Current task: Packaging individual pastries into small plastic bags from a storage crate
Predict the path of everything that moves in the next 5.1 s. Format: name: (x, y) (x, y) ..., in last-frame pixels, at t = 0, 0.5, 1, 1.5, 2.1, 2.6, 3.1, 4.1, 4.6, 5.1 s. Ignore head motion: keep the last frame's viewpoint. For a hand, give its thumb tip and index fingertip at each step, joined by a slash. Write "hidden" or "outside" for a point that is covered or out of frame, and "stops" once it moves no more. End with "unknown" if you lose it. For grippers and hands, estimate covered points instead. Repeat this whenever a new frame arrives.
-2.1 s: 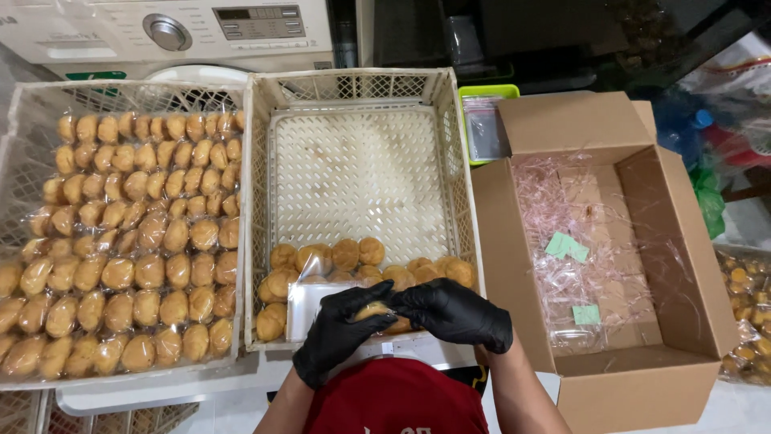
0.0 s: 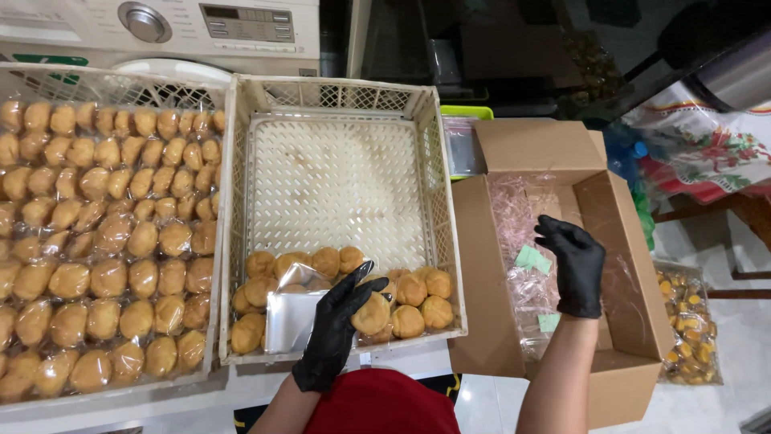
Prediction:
round golden pastry: (371, 313) (375, 316) (382, 316) (381, 308) (373, 307) (377, 333) (105, 208) (114, 237) hidden hidden
small clear plastic bag: (371, 317) (375, 319) (382, 320) (381, 309) (373, 305) (379, 335) (105, 208) (114, 237) hidden hidden
left hand: (367, 293)/(371, 264) (370, 295)/(374, 269) (380, 293)/(387, 267) (361, 300)/(380, 263) (364, 290)/(375, 272) (368, 323)/(373, 295) (134, 216)/(122, 198) (119, 222)/(126, 214) (233, 233)/(224, 209) (398, 306)/(395, 305)
right hand: (547, 231)/(548, 221) (555, 252)/(550, 228) (563, 268)/(565, 278) (570, 265)/(551, 281) (396, 301)/(399, 269) (407, 311)/(400, 299) (417, 294)/(408, 317) (426, 280)/(417, 287) (461, 257)/(413, 267) (387, 271)/(390, 252)

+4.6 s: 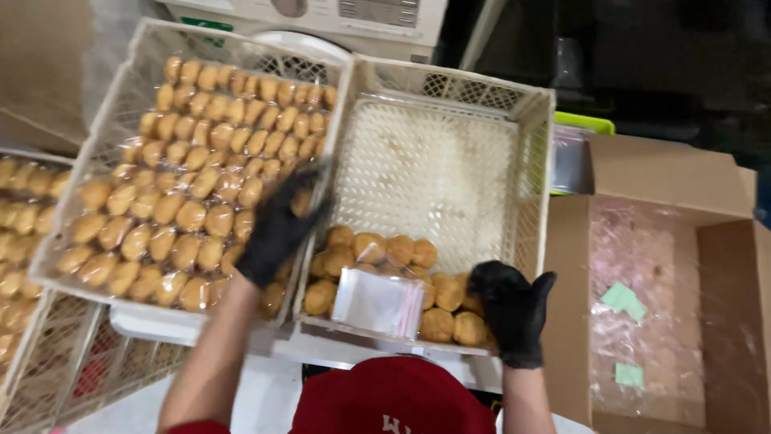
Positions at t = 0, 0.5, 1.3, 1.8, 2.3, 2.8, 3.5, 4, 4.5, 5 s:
round golden pastry: (423, 253) (423, 253) (423, 253) (423, 253) (427, 250) (467, 251) (448, 277) (446, 298) (444, 295) (440, 299)
small clear plastic bag: hidden hidden hidden hidden (372, 277) (396, 253) (423, 295) (432, 306) (431, 304) (437, 308)
left hand: (329, 201)/(326, 177) (470, 308)/(466, 306) (465, 314)/(461, 304) (395, 271)/(405, 252) (393, 278)/(395, 271) (394, 255)/(394, 242) (437, 296)/(428, 264) (446, 319)/(442, 279) (448, 307)/(445, 272) (451, 310)/(448, 276)
right hand: (547, 275)/(490, 272) (464, 270)/(470, 251) (456, 272)/(468, 255) (470, 262)/(471, 250) (430, 251)/(434, 234) (471, 256)/(478, 227) (462, 285)/(462, 262) (465, 302)/(461, 286) (471, 301)/(462, 286) (476, 304)/(455, 288)

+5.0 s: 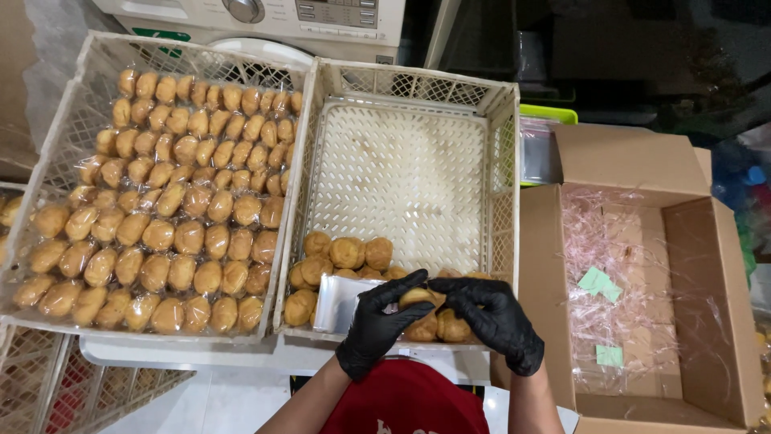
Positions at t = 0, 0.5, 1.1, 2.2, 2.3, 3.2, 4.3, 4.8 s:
round golden pastry: (418, 300) (419, 328) (433, 329) (429, 326) (423, 322) (420, 301) (411, 313) (418, 299)
small clear plastic bag: (416, 310) (418, 329) (433, 331) (430, 331) (423, 329) (419, 296) (412, 314) (420, 299)
left hand: (430, 310)/(424, 277) (434, 320)/(434, 288) (444, 308)/(449, 285) (436, 301)/(446, 279) (431, 296)/(441, 282) (404, 272)/(411, 263) (407, 301)/(417, 284) (396, 295)/(413, 272)
right hand: (453, 302)/(433, 288) (437, 313)/(434, 318) (447, 290)/(447, 280) (610, 231)/(616, 221) (617, 229)/(613, 220) (435, 291)/(435, 264) (451, 306)/(432, 317) (436, 300)/(444, 252)

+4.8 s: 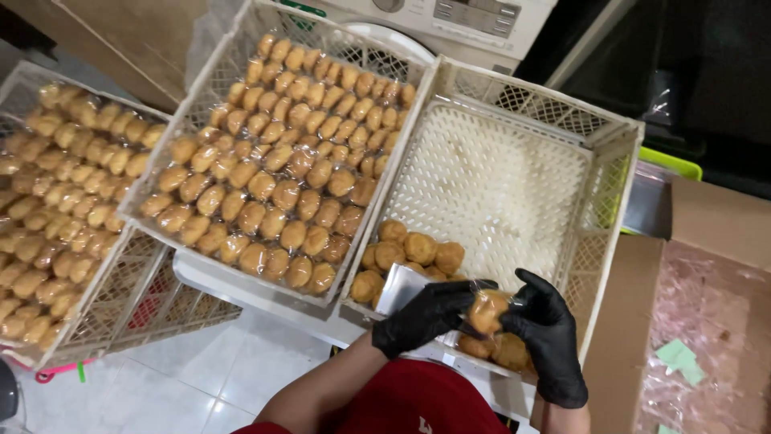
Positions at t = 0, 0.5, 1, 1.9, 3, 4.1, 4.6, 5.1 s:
round golden pastry: (487, 311) (263, 131) (275, 149) (300, 157) hidden hidden hidden hidden
small clear plastic bag: (489, 311) (263, 131) (275, 149) (300, 157) hidden hidden hidden hidden
round golden pastry: (461, 283) (461, 283) (461, 283) (461, 283) (461, 283) (461, 283) (465, 280) (504, 274)
small clear plastic bag: hidden hidden hidden hidden hidden (421, 262) (424, 256) (485, 290)
left hand: (470, 300)/(489, 283) (277, 135)/(272, 118) (289, 150)/(274, 128) (320, 172)/(317, 153) (430, 291)/(434, 266) (416, 261)/(414, 249) (419, 252)/(418, 238) (473, 295)/(474, 285)
right hand: (504, 318)/(524, 273) (553, 297)/(549, 276) (568, 305)/(558, 290) (561, 304)/(551, 291) (523, 315)/(553, 292) (475, 268)/(473, 258) (456, 263)/(472, 238) (512, 277)/(533, 270)

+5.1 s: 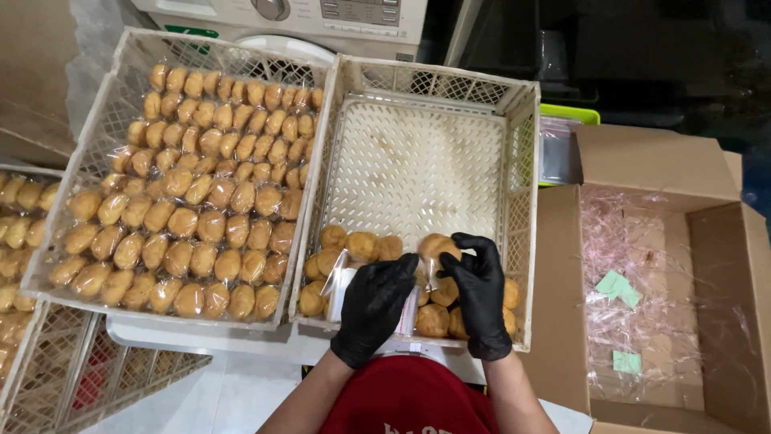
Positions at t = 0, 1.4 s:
round golden pastry: (438, 252) (421, 291)
small clear plastic bag: (422, 272) (405, 307)
left hand: (412, 280)/(411, 270) (420, 316)/(405, 277)
right hand: (445, 254)/(463, 242) (436, 293)/(440, 275)

